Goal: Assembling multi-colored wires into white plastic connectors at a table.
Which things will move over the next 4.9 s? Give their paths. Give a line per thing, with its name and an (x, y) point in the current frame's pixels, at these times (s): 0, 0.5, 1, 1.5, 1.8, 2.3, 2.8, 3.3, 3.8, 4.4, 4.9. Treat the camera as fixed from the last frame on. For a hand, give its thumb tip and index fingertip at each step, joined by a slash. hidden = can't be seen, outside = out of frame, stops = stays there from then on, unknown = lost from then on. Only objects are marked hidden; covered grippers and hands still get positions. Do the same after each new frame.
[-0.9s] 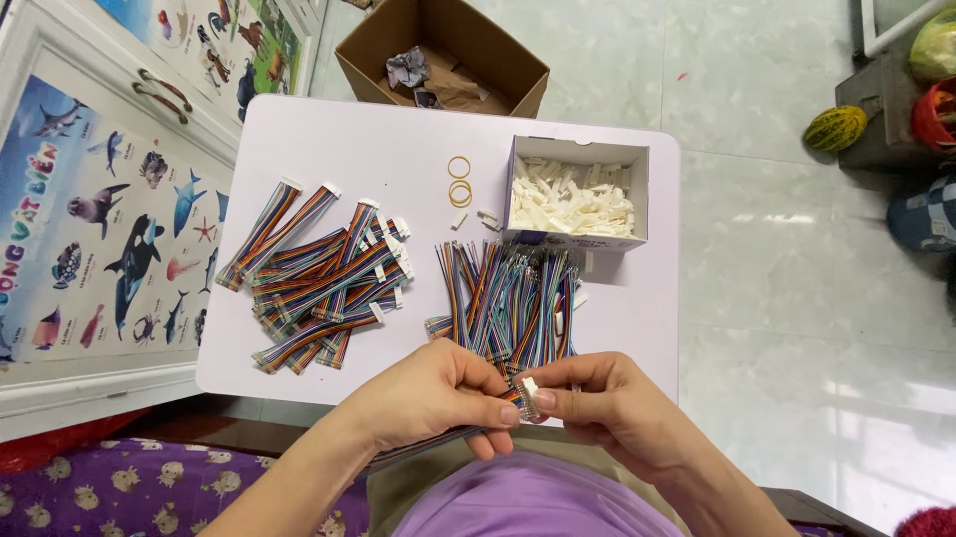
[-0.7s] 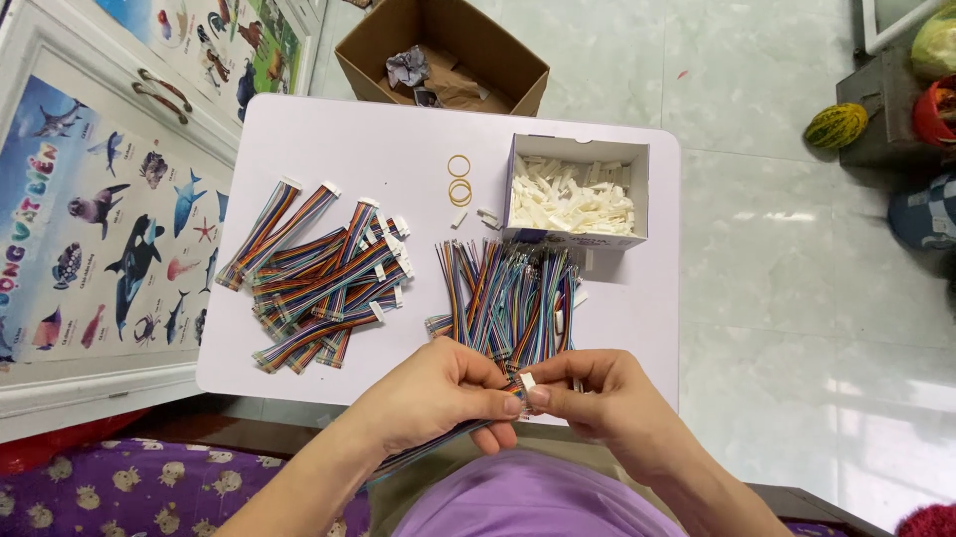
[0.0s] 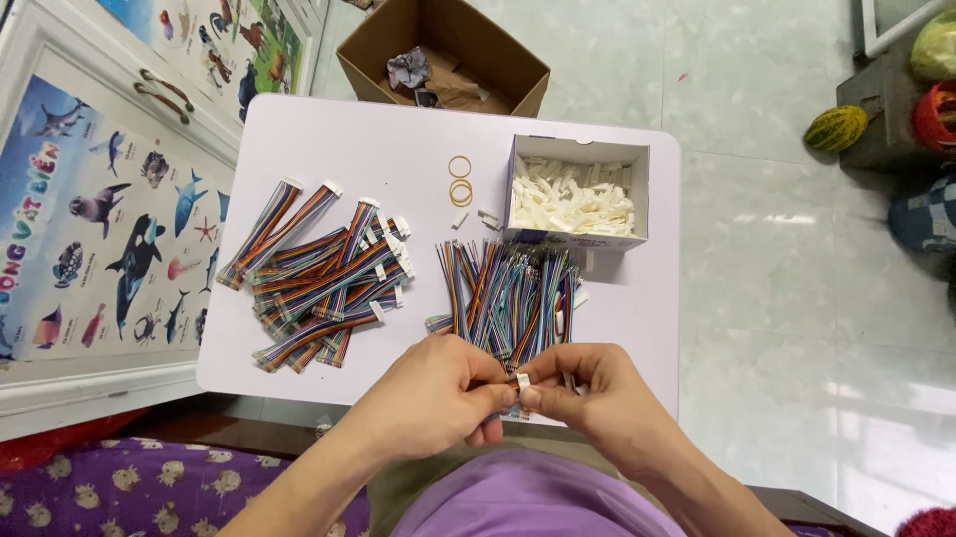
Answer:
multi-colored ribbon wire: (471, 403) (484, 386) (328, 261) (309, 257) stops
white plastic connector: (523, 383) (532, 368) (382, 236) (369, 229) stops
multi-colored ribbon wire: hidden hidden hidden (474, 301) (469, 304) (454, 322) (506, 434) (497, 443) (479, 444) (474, 443) (471, 439)
left hand: (514, 398)/(511, 421) (513, 391)/(494, 410) (388, 246)/(384, 251) (470, 357)/(471, 338) (485, 371)/(501, 363) (433, 289)/(461, 296) (528, 371)/(539, 387) (523, 367)/(533, 387) (522, 373)/(534, 386) (513, 371)/(527, 380) (519, 362)/(534, 388)
right hand: (522, 397)/(524, 393) (540, 375)/(531, 371) (550, 327)/(533, 321) (518, 346)/(499, 368) (510, 369)/(521, 391) (511, 395)/(515, 414) (545, 312)/(513, 350) (533, 321)/(509, 349) (550, 322)/(513, 357) (550, 325)/(565, 392) (529, 328)/(505, 345)

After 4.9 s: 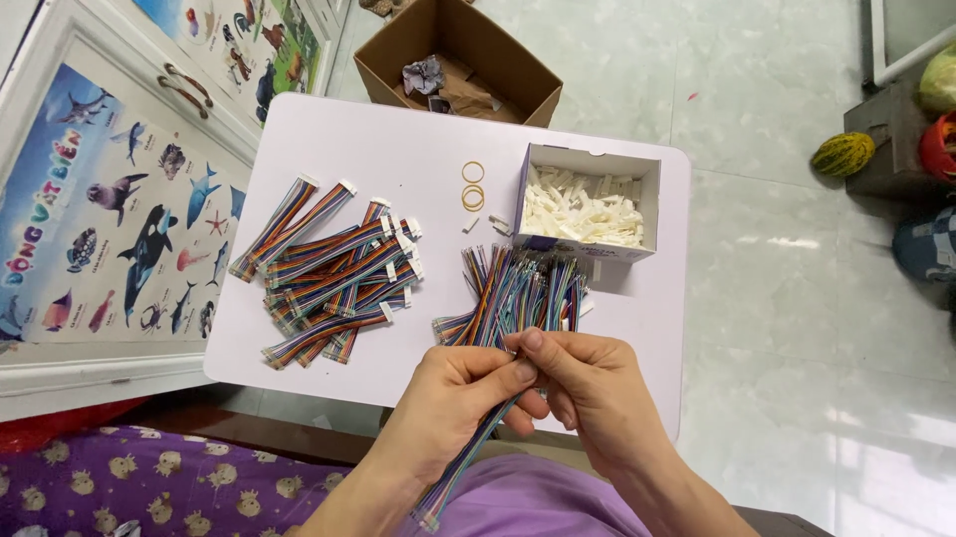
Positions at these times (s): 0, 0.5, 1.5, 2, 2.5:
multi-colored ribbon wire: (475, 440) (469, 443) (464, 449) (459, 432) (445, 428)
left hand: (527, 366)/(540, 393) (519, 368)/(534, 390) (516, 370)/(529, 399) (509, 365)/(523, 382) (488, 363)/(505, 373)
right hand: (539, 333)/(513, 349) (543, 330)/(512, 355) (538, 342)/(509, 359) (545, 347)/(541, 394) (558, 376)/(533, 341)

